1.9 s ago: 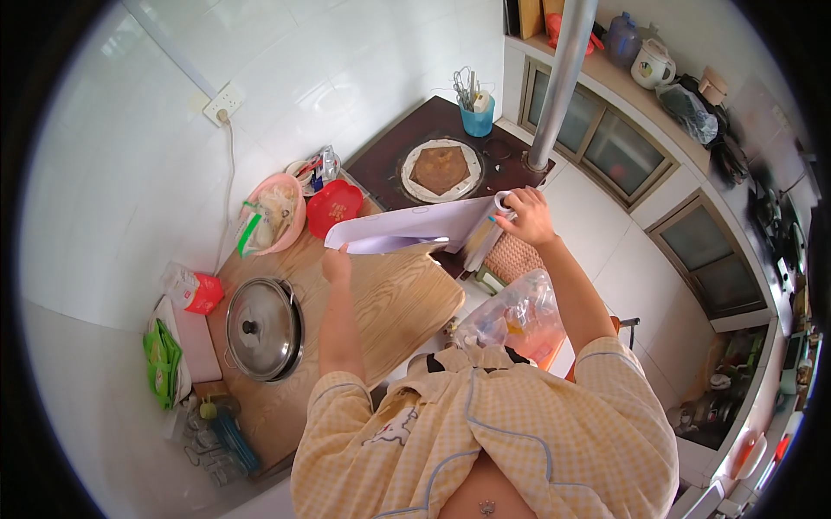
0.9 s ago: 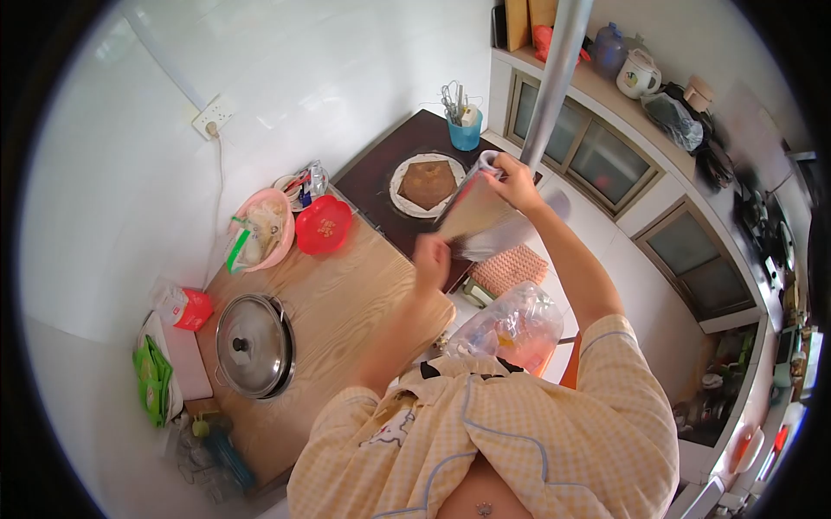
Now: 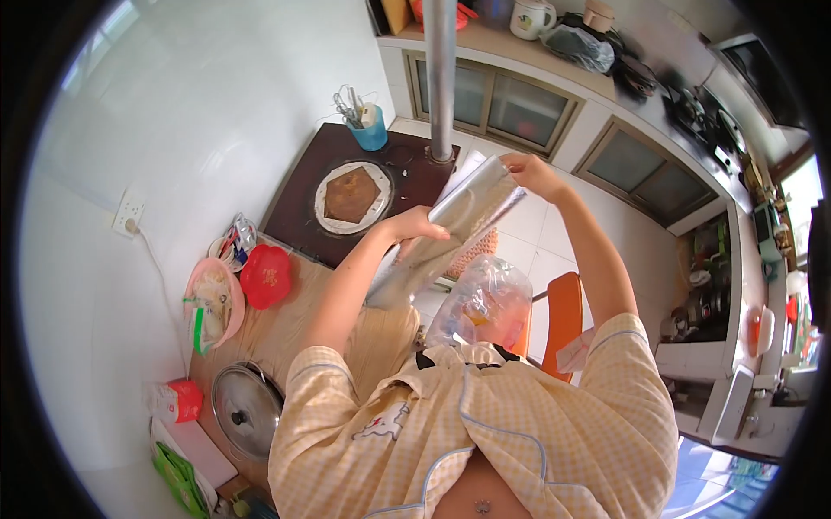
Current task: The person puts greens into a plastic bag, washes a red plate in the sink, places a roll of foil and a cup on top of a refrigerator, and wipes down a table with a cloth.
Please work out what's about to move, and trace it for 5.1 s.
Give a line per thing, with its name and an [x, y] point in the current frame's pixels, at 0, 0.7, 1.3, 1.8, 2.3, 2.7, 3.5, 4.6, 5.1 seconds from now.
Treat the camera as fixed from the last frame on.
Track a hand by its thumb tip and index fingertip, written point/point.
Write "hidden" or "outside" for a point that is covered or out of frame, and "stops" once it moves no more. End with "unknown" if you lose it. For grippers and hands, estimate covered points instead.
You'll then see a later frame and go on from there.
roll of silver foil: [444, 218] [443, 244] [433, 253] [436, 262] [441, 263] [444, 285] [254, 407] hidden hidden
left hand: [443, 241]/[447, 234] [430, 239]/[433, 231] [427, 254]/[432, 245] [431, 262]/[434, 253] [434, 261]/[440, 253] [435, 278]/[439, 272] [276, 409]/[273, 401] unknown
right hand: [503, 176]/[500, 173] [483, 265]/[485, 245] [467, 276]/[467, 247] [472, 283]/[468, 252] [469, 292]/[461, 256] [472, 306]/[461, 287] [333, 398]/[293, 381] unknown

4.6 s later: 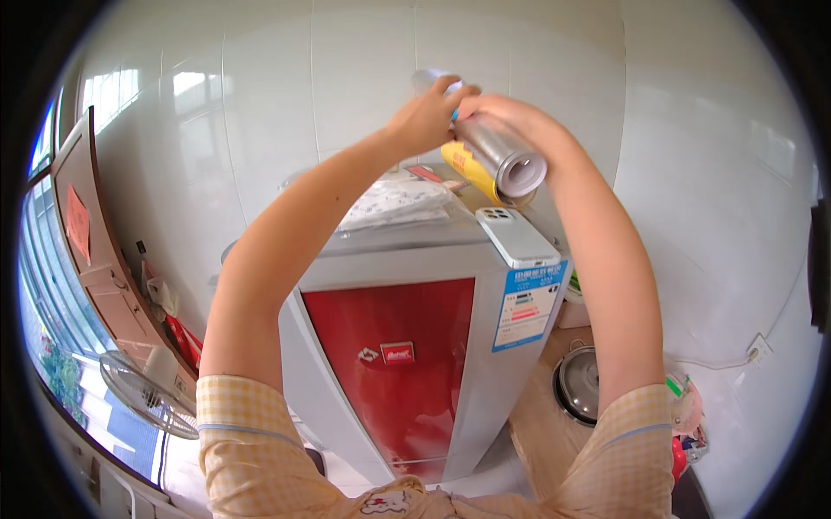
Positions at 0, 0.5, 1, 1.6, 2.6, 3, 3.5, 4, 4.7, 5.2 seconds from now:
roll of silver foil: [483, 134] [457, 168] [463, 202] [456, 187] [473, 206] [473, 206] [473, 206] hidden hidden hidden
left hand: [453, 129]/[476, 89] [437, 161]/[442, 140] [434, 173]/[444, 164] [492, 122]/[494, 124] outside outside outside unknown
right hand: [460, 110]/[454, 121] [438, 164]/[442, 159] [449, 192]/[455, 192] [487, 190]/[490, 192] outside outside unknown

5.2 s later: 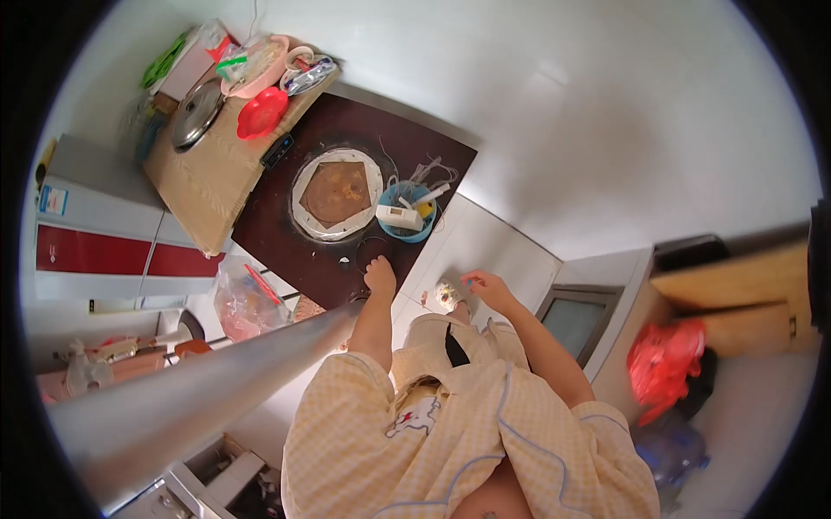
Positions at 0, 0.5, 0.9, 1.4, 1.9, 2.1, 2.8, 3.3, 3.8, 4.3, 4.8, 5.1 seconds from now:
blue plastic cup with odds and ends: [406, 214] [406, 214] [406, 215] [404, 217] [402, 220] [401, 222] [404, 219] [405, 215] [405, 201] [380, 171] [389, 196] [412, 266]
black wire ring rack: [374, 253] [371, 219] [401, 211] [400, 207] [404, 207] [403, 208] [400, 217] [399, 224] [396, 207] [366, 176] [392, 235] [410, 275]
left hand: [385, 265]/[382, 263] [361, 239]/[356, 238] [400, 235]/[396, 229] [421, 226]/[413, 221] [433, 230]/[426, 222] [436, 239]/[422, 222] [421, 239]/[412, 230] [398, 252]/[399, 257] [391, 247]/[394, 251] [350, 207]/[361, 217] [358, 246]/[357, 241] [393, 320]/[387, 304]
right hand: [472, 284]/[462, 280] [458, 200]/[452, 186] [437, 201]/[432, 196] [430, 214]/[429, 208] [423, 225]/[422, 210] [425, 221]/[424, 209] [424, 204]/[414, 204] [425, 197]/[417, 201] [428, 188]/[424, 194] [405, 160]/[400, 168] [402, 178]/[406, 192] [426, 240]/[426, 249]

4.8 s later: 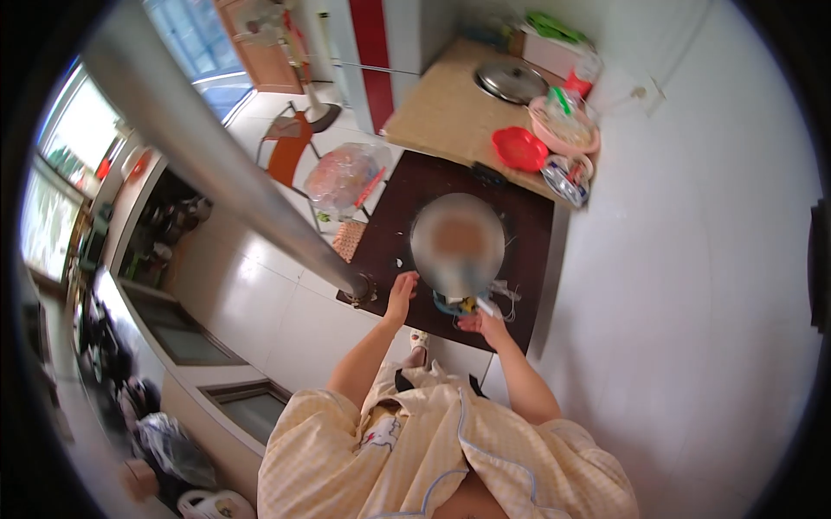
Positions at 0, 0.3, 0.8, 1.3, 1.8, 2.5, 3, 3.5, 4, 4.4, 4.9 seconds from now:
blue plastic cup with odds and ends: [461, 292] [401, 324] [296, 343] [221, 293] [198, 203] [223, 96] [270, 4] outside outside outside outside
black wire ring rack: [422, 303] [390, 325] [279, 351] [201, 296] [186, 201] [215, 87] outside outside outside outside outside
left hand: [407, 276]/[413, 274] [349, 317]/[364, 309] [249, 351]/[263, 340] [188, 304]/[194, 294] [187, 226]/[180, 207] [212, 102]/[212, 90] [261, 2]/outside outside outside outside unknown
right hand: [478, 301]/[467, 306] [425, 333]/[419, 334] [313, 338]/[315, 344] [234, 286]/[237, 294] [206, 195]/[205, 203] [228, 92]/[229, 96] outside outside outside outside outside

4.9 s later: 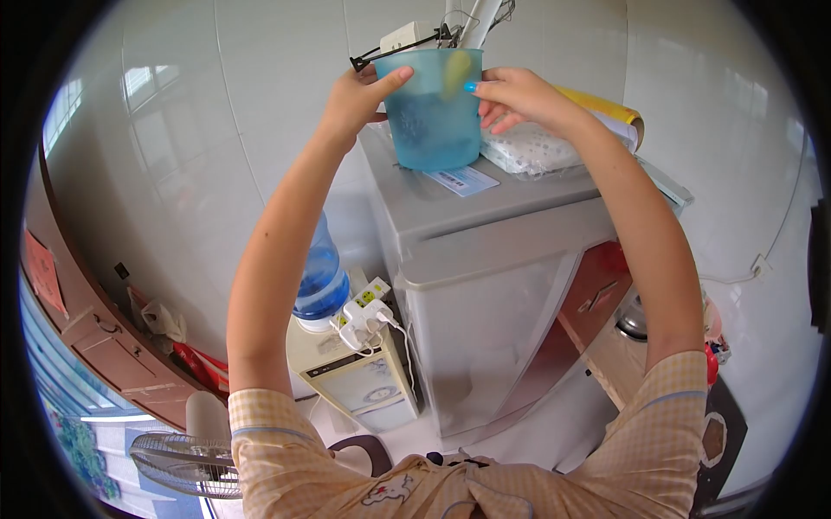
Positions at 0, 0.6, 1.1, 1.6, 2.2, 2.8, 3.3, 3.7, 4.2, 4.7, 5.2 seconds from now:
pink-edged cleaning cloth: outside outside outside outside outside hidden hidden hidden hidden [765, 422] [736, 427]
right hand: [472, 86]/[476, 91] [463, 108]/[483, 78] [504, 106]/[523, 77] [589, 509]/[600, 504] outside unknown

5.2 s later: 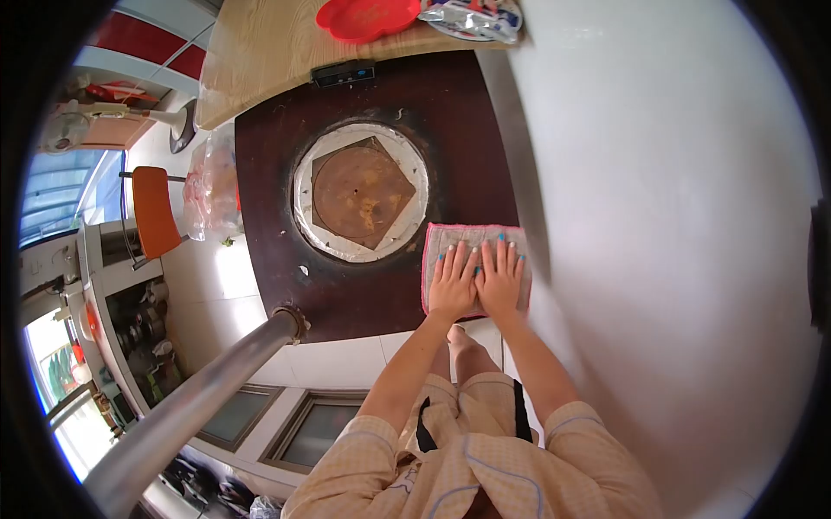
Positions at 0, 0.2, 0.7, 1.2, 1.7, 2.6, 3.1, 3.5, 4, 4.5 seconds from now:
pink-edged cleaning cloth: [475, 266] [470, 210] [451, 111] [480, 233] [461, 159] [418, 79] [395, 81] [353, 93] [281, 116] [244, 151]
left hand: [475, 276]/[473, 252] [476, 223]/[472, 198] [471, 118]/[461, 99] [486, 254]/[478, 230] [477, 171]/[472, 148] [420, 84]/[417, 64] [394, 97]/[391, 74] [355, 109]/[353, 86] [288, 132]/[276, 114] [262, 175]/[241, 173]
right hand: [482, 271]/[487, 244] [483, 219]/[484, 192] [475, 116]/[473, 95] [493, 252]/[497, 226] [483, 170]/[491, 148] [438, 97]/[440, 72] [413, 97]/[426, 67] [376, 104]/[387, 73] [305, 123]/[305, 94] [266, 157]/[254, 142]

